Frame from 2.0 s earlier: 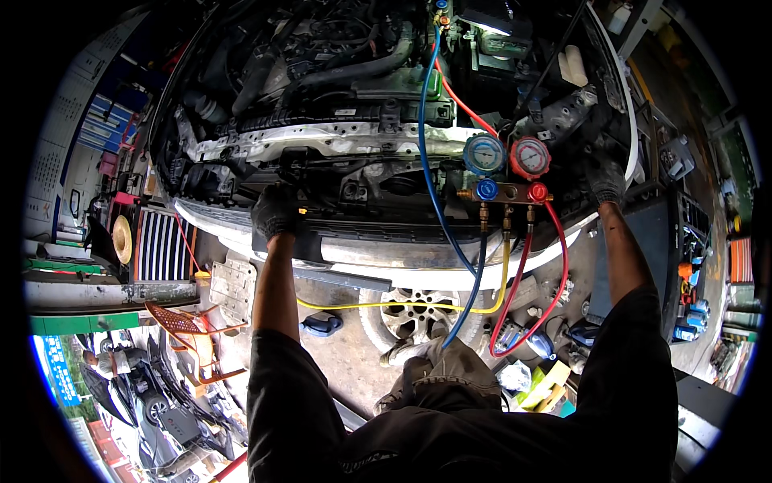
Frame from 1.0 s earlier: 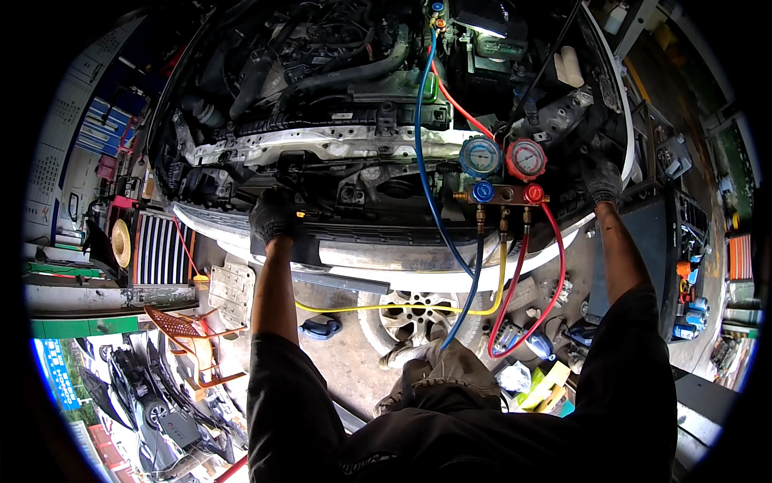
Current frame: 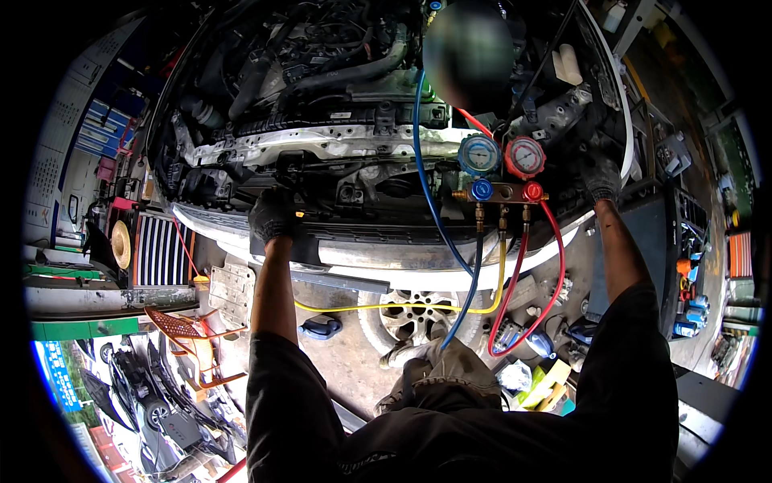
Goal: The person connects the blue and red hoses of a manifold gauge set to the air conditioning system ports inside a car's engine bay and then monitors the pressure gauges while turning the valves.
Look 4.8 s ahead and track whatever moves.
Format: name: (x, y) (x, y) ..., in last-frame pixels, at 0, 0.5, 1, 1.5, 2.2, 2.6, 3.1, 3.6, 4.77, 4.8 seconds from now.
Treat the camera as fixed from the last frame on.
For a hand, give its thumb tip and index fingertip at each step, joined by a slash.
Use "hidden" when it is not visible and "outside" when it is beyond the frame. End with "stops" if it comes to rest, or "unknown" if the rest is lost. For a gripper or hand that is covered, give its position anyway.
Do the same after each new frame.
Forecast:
left hand: (283, 186)/(276, 199) (278, 190)/(271, 197) (256, 195)/(256, 198) (260, 198)/(264, 188) (288, 191)/(283, 199) (291, 182)/(287, 193) stops
right hand: (581, 156)/(586, 146) (577, 152)/(584, 141) (583, 168)/(590, 161) (588, 169)/(598, 157) (578, 161)/(581, 151) stops

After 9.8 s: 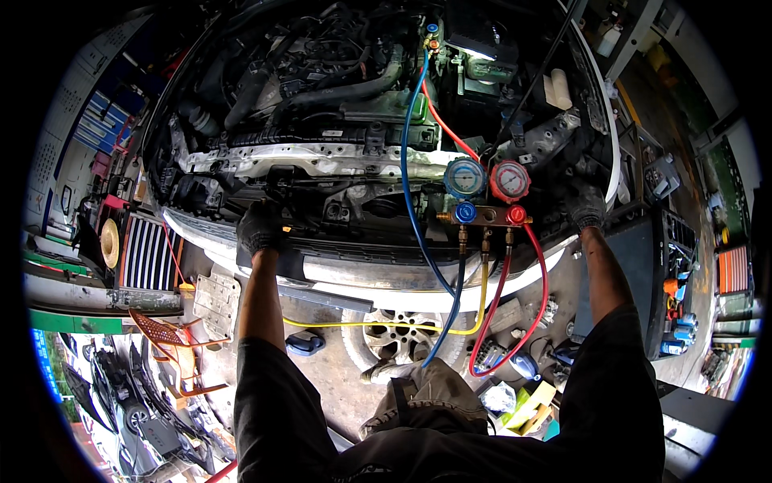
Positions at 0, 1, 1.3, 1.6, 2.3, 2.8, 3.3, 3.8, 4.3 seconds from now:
left hand: (273, 198)/(265, 211) (272, 199)/(265, 210) (273, 199)/(265, 211) (272, 199)/(265, 212) (274, 198)/(267, 208) (279, 189)/(275, 198) (281, 186)/(276, 189) (286, 193)/(282, 197) (272, 192)/(266, 203)

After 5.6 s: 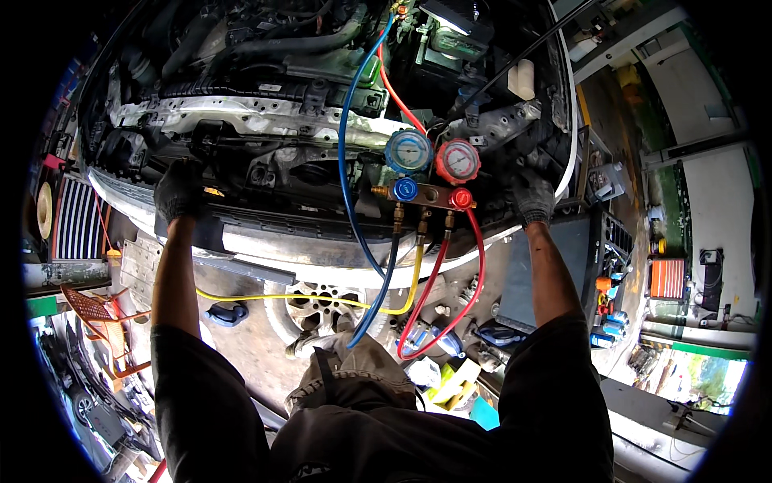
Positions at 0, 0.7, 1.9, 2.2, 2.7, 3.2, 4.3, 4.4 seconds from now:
left hand: (194, 159)/(187, 168) (195, 159)/(186, 167) (198, 166)/(192, 168) (196, 157)/(191, 166) (195, 147)/(189, 168) (196, 146)/(191, 164) (198, 147)/(195, 151) (199, 148)/(195, 153)
right hand: (515, 176)/(521, 168) (515, 176)/(520, 170) (515, 175)/(520, 168) (518, 175)/(523, 167) (519, 171)/(526, 165) (390, 183)/(426, 194) (391, 175)/(420, 182) (389, 176)/(420, 182)

